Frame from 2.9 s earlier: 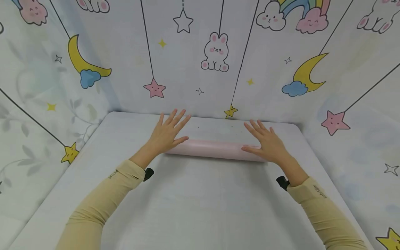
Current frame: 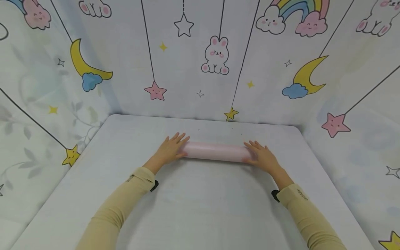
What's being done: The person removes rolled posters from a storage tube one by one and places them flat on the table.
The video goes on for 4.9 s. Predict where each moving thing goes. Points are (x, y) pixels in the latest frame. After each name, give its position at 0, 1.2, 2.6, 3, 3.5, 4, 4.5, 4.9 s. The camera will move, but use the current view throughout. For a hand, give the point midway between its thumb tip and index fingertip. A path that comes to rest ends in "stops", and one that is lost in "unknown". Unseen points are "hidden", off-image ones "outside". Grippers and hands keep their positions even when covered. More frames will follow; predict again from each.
pink storage tube: (216, 152) (217, 153) (219, 158) (222, 162) stops
left hand: (189, 146) (190, 149) (192, 155) (193, 159) stops
right hand: (245, 152) (245, 155) (249, 160) (253, 164) (253, 165) (253, 165) (248, 165) (237, 164)

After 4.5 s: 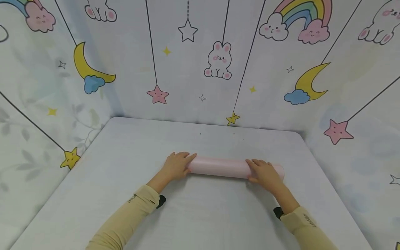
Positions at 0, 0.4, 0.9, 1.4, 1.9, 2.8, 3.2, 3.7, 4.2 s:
right hand: (249, 170) (239, 169) (228, 167) (221, 167) stops

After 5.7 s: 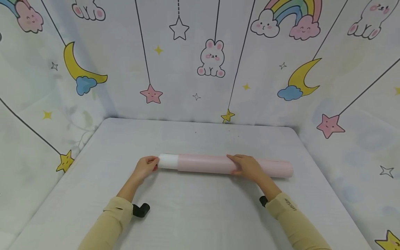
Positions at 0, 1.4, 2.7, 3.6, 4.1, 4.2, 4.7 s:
pink storage tube: (234, 165) (253, 167) (255, 168) (255, 167) (255, 168) (256, 168) (265, 169)
white-backed poster with dark print: (170, 162) (181, 163) stops
left hand: (159, 159) (150, 159) (178, 156) (186, 167) stops
right hand: (231, 165) (250, 167) (251, 168) (251, 168) (251, 168) (252, 168) (261, 170)

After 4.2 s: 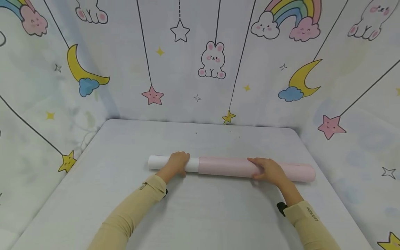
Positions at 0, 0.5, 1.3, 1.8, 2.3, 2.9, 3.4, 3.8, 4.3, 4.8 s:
pink storage tube: (256, 169) (266, 170) (273, 168) (274, 162) (276, 155) (281, 151) (286, 152) stops
right hand: (252, 169) (262, 171) (269, 168) (268, 159) (271, 151) (277, 145) (281, 146) (278, 146) (247, 146) (215, 159)

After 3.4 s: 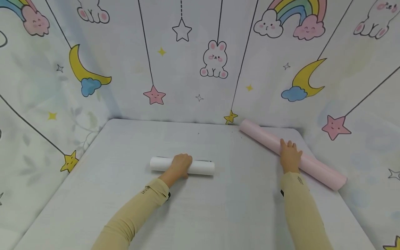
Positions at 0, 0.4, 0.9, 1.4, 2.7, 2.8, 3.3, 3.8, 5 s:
white-backed poster with dark print: (182, 166) (182, 166) (182, 166) (183, 166) (183, 167) (183, 167) (189, 167) (196, 169) (204, 170)
right hand: (284, 147) (281, 147) (249, 147) (216, 160) (196, 170) (197, 170) (202, 171) (209, 173) (218, 174)

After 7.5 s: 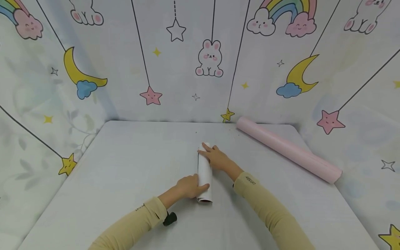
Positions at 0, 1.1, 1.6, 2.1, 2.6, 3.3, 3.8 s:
left hand: (203, 185) (204, 167) (199, 176) (199, 177) (199, 177) (195, 177) (193, 176)
right hand: (205, 156) (200, 162) (199, 162) (197, 167) stops

